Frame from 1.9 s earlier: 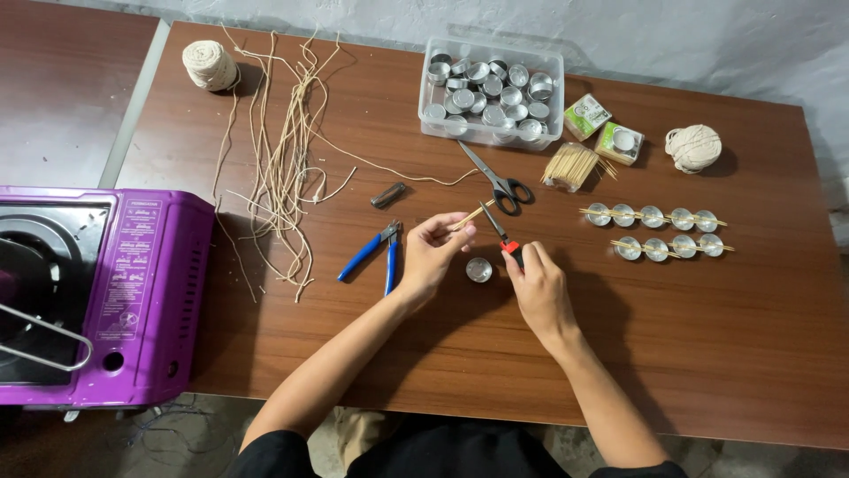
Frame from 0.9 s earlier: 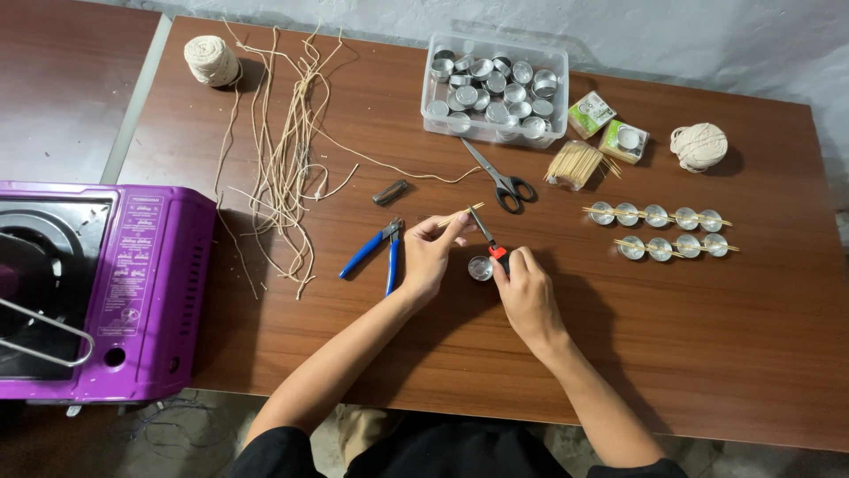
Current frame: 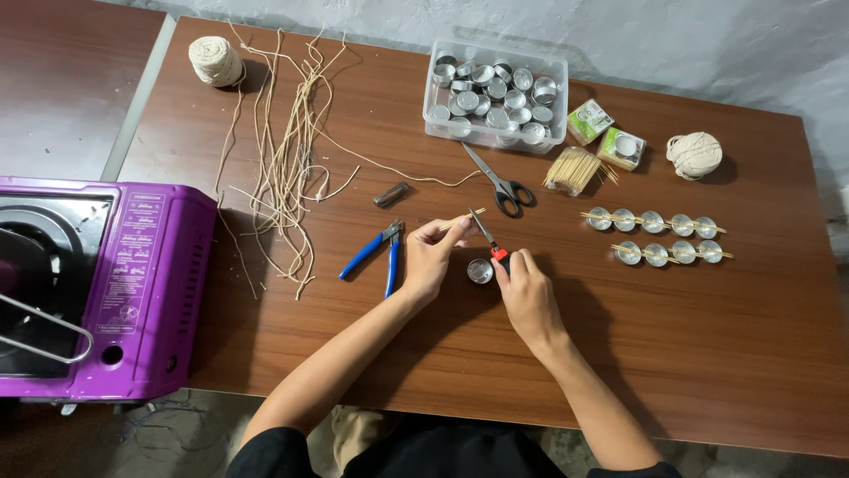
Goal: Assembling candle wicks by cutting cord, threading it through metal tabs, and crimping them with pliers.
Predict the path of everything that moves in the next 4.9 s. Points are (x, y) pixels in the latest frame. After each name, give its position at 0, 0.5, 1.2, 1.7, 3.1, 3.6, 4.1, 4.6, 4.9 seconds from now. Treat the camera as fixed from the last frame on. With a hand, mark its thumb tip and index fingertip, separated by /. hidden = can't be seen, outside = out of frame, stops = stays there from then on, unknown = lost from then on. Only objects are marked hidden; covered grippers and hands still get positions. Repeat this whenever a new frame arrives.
red and black needle-nose pliers: (499, 252) (499, 253) (514, 247) (523, 242) (498, 255) stops
pair of wooden toothpicks: (468, 216) (467, 216) (447, 215) (495, 254) (464, 214) stops
left hand: (473, 220)/(471, 219) (471, 221)/(469, 221) (455, 216)/(451, 214) (487, 256)/(489, 260) (466, 218)/(463, 212) stops
right hand: (494, 263)/(511, 274) (491, 263)/(510, 272) (509, 253)/(513, 270) (505, 248)/(512, 268) (499, 264)/(508, 275) stops

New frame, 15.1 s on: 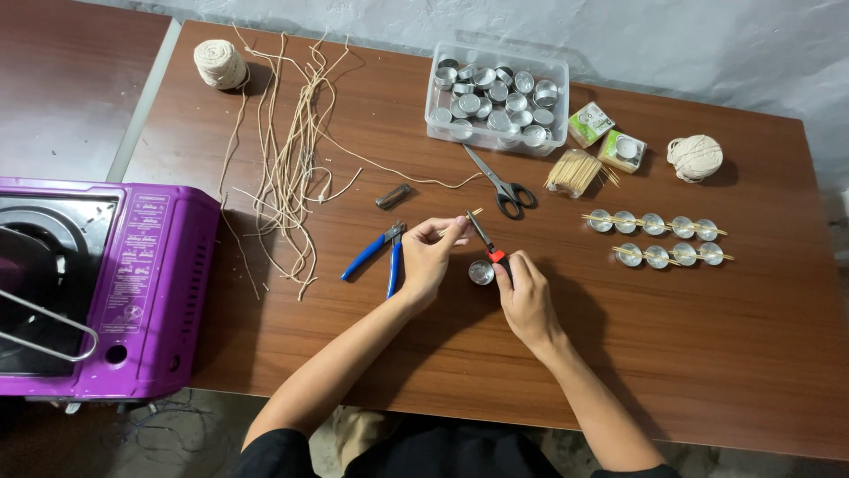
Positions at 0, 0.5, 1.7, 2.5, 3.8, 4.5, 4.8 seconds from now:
red and black needle-nose pliers: (496, 255) (497, 255) (502, 253) (502, 253) (554, 235) (493, 251) (456, 276)
pair of wooden toothpicks: (464, 219) (465, 218) (479, 234) (470, 226) (456, 244) stops
left hand: (467, 219)/(466, 220) (466, 218)/(466, 219) (486, 233)/(484, 233) (475, 223)/(473, 228) (458, 250)/(448, 237) (482, 286)/(465, 242) (484, 320)/(461, 283)
right hand: (497, 265)/(505, 275) (495, 264)/(506, 272) (500, 261)/(507, 270) (503, 265)/(512, 274) (567, 251)/(545, 257) (506, 263)/(491, 273) (461, 293)/(456, 299)

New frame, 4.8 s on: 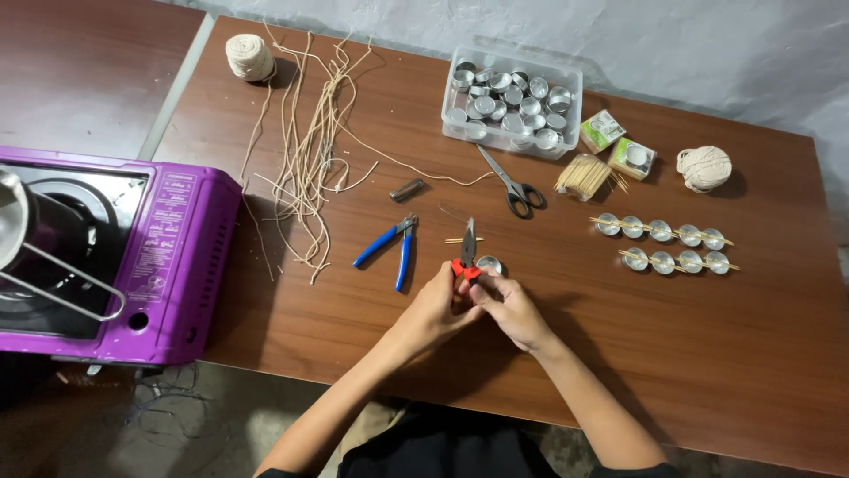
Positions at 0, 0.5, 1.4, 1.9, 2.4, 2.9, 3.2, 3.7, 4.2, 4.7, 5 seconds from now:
red and black needle-nose pliers: (466, 270) (306, 273) (287, 268) (284, 277) stops
black-handled scissors: (511, 186) (511, 186) (511, 186) (509, 188) (527, 202) (528, 210) (514, 210) (509, 210) (508, 214) (541, 218) (537, 209)
long strand of cream wick cord: (418, 170) (418, 170) (418, 170) (418, 170) (415, 159) (423, 154) (431, 155) (435, 154) (436, 158) (414, 154) (401, 158)
left hand: (492, 310)/(471, 274) (314, 312)/(282, 272) (293, 280)/(295, 261) (457, 200)/(456, 186) (469, 175)/(462, 171) (485, 160)/(482, 161) (492, 171)/(492, 170) (491, 181)/(496, 176) (493, 184)/(500, 177) (473, 171)/(478, 169) (450, 156)/(444, 146)
right hand: (471, 284)/(465, 290) (496, 270)/(500, 259) (526, 252)/(533, 241) (519, 201)/(523, 183) (524, 225)/(534, 210) (527, 215)/(517, 217) (511, 214)/(502, 215) (494, 219)/(497, 210) (499, 226)/(496, 217) (528, 238)/(538, 232) (537, 239)/(546, 211)

